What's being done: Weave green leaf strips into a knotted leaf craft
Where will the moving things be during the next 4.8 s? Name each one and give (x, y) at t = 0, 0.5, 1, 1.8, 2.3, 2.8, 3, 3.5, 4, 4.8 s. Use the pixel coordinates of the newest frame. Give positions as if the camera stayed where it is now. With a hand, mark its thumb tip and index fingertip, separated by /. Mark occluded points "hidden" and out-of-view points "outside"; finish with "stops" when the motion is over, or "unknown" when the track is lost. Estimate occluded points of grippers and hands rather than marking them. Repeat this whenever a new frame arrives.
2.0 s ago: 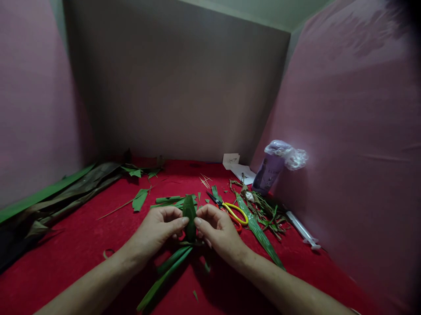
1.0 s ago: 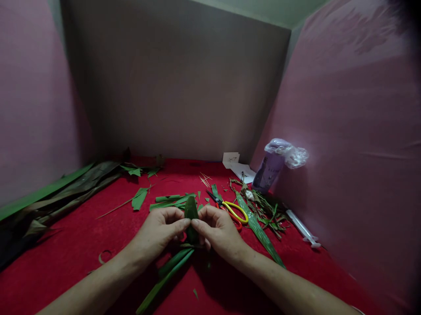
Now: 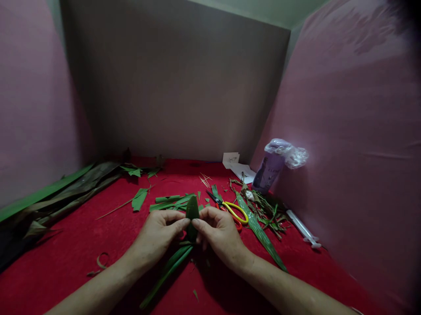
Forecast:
folded green leaf craft: (191, 234) (191, 235) (192, 235) (190, 232) (186, 226) (182, 220) (181, 218) (186, 225) (188, 228) (188, 228)
wooden toothpick: hidden hidden hidden hidden hidden hidden (203, 171) (190, 218) stops
left hand: (194, 221)/(194, 231) (194, 221)/(194, 232) (194, 219)/(187, 228) (195, 220)/(185, 228) (186, 214)/(179, 226) (180, 208)/(172, 219) (181, 209)/(173, 218) (186, 213)/(178, 219) (188, 216)/(180, 223) (188, 217)/(180, 224)
right hand: (193, 220)/(196, 226) (193, 220)/(196, 225) (192, 219)/(197, 225) (191, 220)/(193, 225) (207, 179)/(208, 180) (201, 178)/(202, 177) (206, 170)/(203, 172) (199, 230)/(194, 226) (199, 232)/(194, 230) (200, 231)/(195, 231)

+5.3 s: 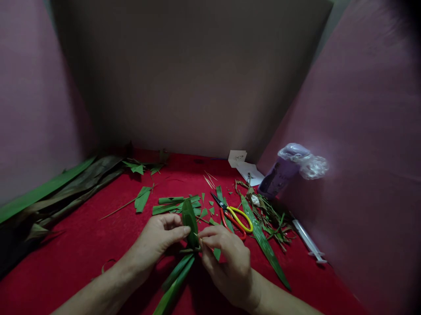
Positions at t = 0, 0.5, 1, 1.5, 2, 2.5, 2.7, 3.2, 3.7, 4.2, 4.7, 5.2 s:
right hand: (206, 248)/(202, 250) (206, 247)/(203, 249) (206, 247)/(203, 249) (207, 248)/(203, 252) (205, 249)/(203, 252) (206, 249)/(203, 255) (206, 249)/(204, 257) (207, 247)/(204, 258) (204, 248)/(203, 262) (202, 250)/(199, 259) (203, 248)/(200, 259) (206, 244)/(203, 252)

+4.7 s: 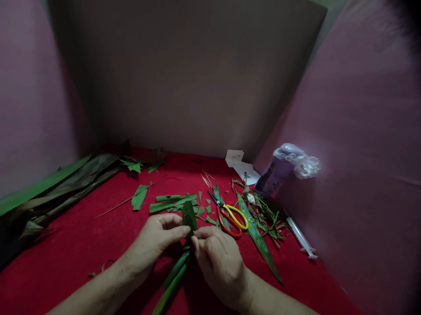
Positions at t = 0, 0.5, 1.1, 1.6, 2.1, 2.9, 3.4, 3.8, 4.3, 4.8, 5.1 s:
folded green leaf craft: (189, 239) (189, 238) (189, 238) (189, 241) (188, 241) (190, 244) (191, 247) stops
left hand: (193, 228)/(184, 234) (192, 226)/(187, 230) (190, 225)/(179, 232) (192, 231)/(183, 232) (191, 230)/(182, 233) (191, 232)/(185, 235) (192, 235)/(187, 237) (193, 237)/(189, 238) stops
right hand: (199, 245)/(196, 255) (202, 240)/(200, 248) (201, 234)/(200, 243) (204, 240)/(203, 250) (200, 235)/(200, 244) (199, 235)/(200, 243) (198, 237)/(203, 249) (197, 238)/(206, 248) (199, 239)/(207, 252) (199, 239)/(209, 252) (200, 239)/(215, 251)

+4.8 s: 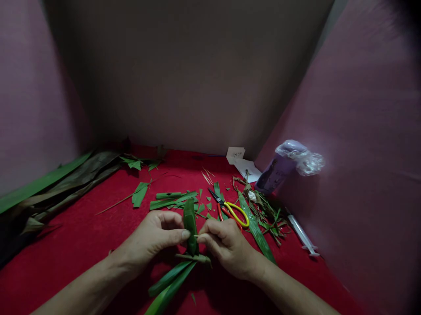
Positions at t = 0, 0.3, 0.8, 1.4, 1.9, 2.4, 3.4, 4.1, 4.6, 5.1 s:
wooden toothpick: (197, 235) (197, 236) (197, 238) (198, 232) (197, 230) (198, 225) (197, 226) (199, 232) (198, 229) (199, 234)
right hand: (199, 236)/(209, 249) (199, 236)/(214, 248) (198, 236)/(206, 245) (202, 232)/(207, 243) (203, 230)/(203, 239) (206, 226)/(204, 232) (208, 229)/(204, 237) (207, 232)/(201, 240) (211, 233)/(205, 242) (210, 233)/(204, 242)

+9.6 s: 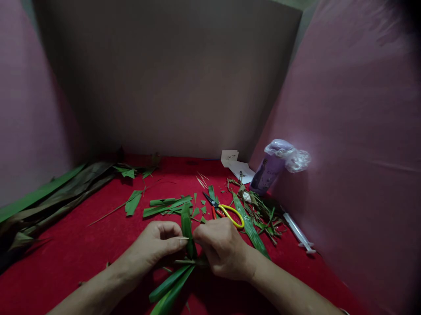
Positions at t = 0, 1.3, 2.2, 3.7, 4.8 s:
folded green leaf craft: (190, 250) (189, 246) (189, 245) (188, 245) (186, 242)
wooden toothpick: (187, 238) (189, 233) (189, 234) (192, 232) (195, 229)
left hand: (190, 240)/(181, 246) (188, 236)/(180, 244) (189, 236)/(180, 244) (189, 235)/(181, 244) (185, 232)/(181, 239)
right hand: (204, 241)/(202, 247) (205, 238)/(200, 244) (206, 239)/(204, 244) (206, 237)/(203, 243) (200, 222)/(193, 224)

